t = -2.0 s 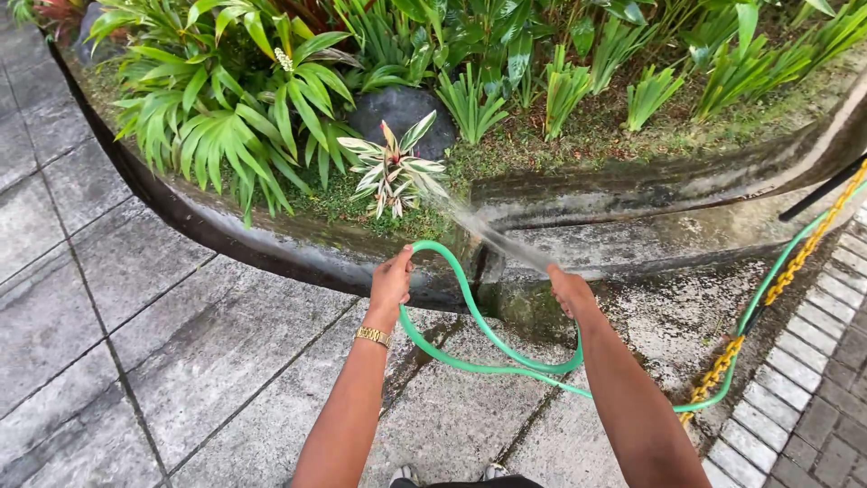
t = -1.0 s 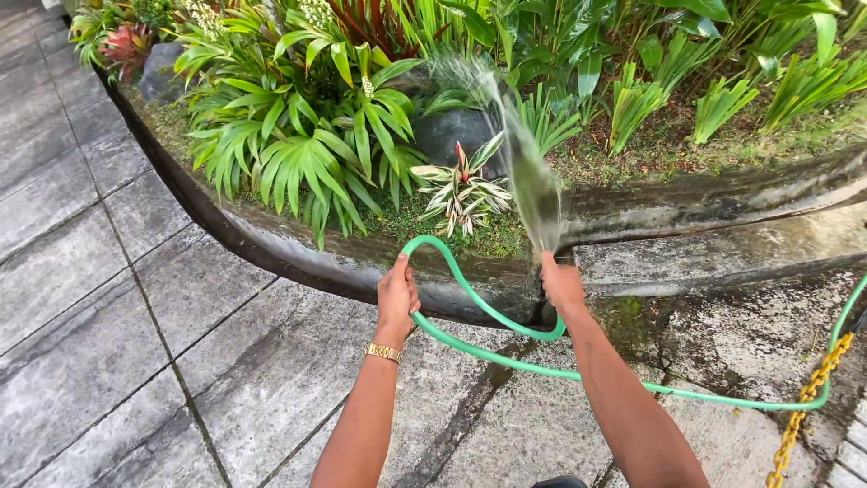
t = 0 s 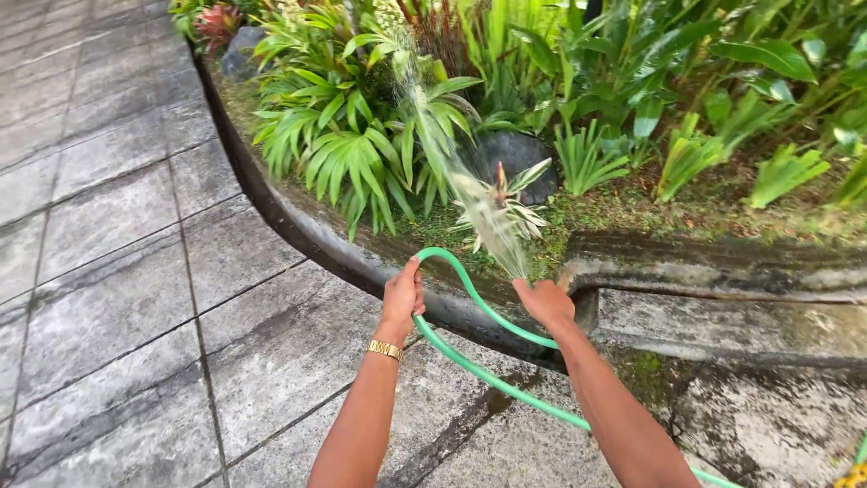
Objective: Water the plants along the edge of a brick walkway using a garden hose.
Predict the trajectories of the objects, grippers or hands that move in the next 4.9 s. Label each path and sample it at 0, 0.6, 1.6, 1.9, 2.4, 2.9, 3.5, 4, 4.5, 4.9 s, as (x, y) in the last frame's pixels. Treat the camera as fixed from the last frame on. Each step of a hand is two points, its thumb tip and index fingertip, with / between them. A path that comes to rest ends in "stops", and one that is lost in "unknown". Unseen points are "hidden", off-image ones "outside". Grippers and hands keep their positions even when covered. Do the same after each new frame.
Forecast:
green garden hose: (471, 291) (468, 280) (490, 261) (503, 264) (530, 269) (523, 272) (511, 275) (494, 286) (443, 276) (437, 257)
left hand: (414, 258)/(417, 281) (415, 248)/(418, 271) (439, 230)/(439, 257) (448, 229)/(449, 255) (477, 227)/(475, 255) (480, 227)/(477, 251) (472, 225)/(467, 249) (451, 235)/(448, 259) (399, 243)/(398, 265) (397, 218)/(398, 241)
right hand: (519, 282)/(533, 301) (517, 256)/(530, 267) (553, 217)/(557, 237) (575, 217)/(577, 240) (602, 229)/(602, 254) (596, 245)/(597, 270) (586, 257)/(589, 281) (579, 265)/(581, 287) (555, 260)/(539, 280) (550, 252)/(532, 272)

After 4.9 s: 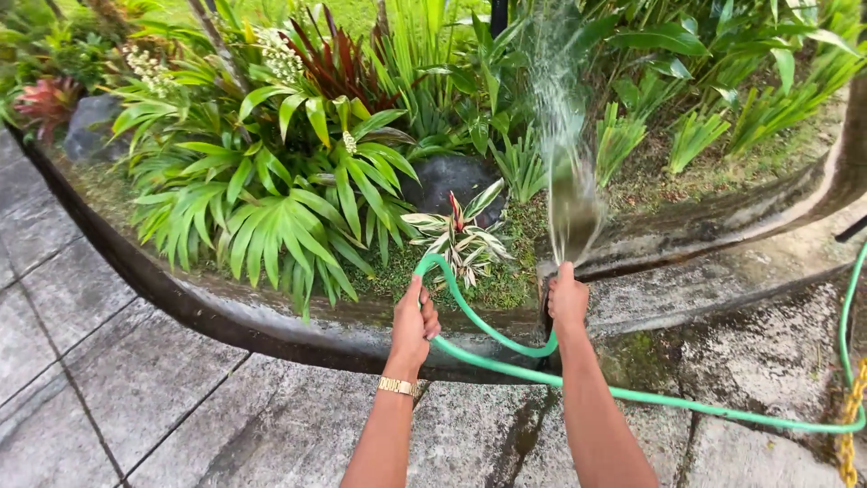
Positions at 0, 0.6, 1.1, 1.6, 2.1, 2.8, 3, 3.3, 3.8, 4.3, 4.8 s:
green garden hose: (462, 304) (473, 306) (490, 321) (494, 351) (418, 466) outside outside outside outside outside outside
left hand: (413, 277)/(422, 302) (433, 273)/(439, 299) (452, 303)/(457, 333) (478, 380)/(476, 420) (370, 389)/(373, 428) (285, 471)/outside outside outside outside outside (335, 463)/(324, 484)
right hand: (565, 263)/(555, 288) (554, 271)/(547, 298) (581, 295)/(570, 319) (585, 344)/(560, 368) (502, 364)/(480, 392) (407, 461)/(381, 476) (385, 483)/(365, 487) outside (280, 456)/(267, 464) (375, 468)/(350, 477) outside

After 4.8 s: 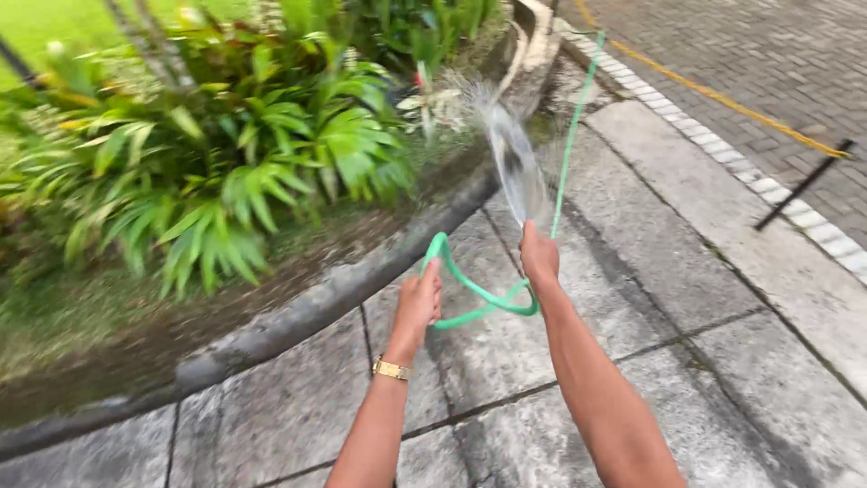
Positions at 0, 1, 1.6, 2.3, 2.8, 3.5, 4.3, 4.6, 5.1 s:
green garden hose: (477, 290) (525, 199) (536, 189) (528, 195) (500, 247) (451, 265) (383, 234) (347, 248) (270, 328)
left hand: (434, 262)/(436, 291) (472, 173)/(478, 193) (492, 166)/(499, 184) (492, 163)/(501, 180) (463, 183)/(471, 203) (420, 220)/(426, 244) (348, 239)/(352, 267) (314, 278)/(320, 311) (227, 334)/(242, 362)
right hand: (528, 221)/(519, 250) (564, 163)/(569, 188) (570, 146)/(569, 171) (561, 149)/(563, 173) (524, 177)/(527, 201) (486, 218)/(486, 246) (410, 227)/(421, 247) (369, 250)/(384, 270) (298, 296)/(320, 316)

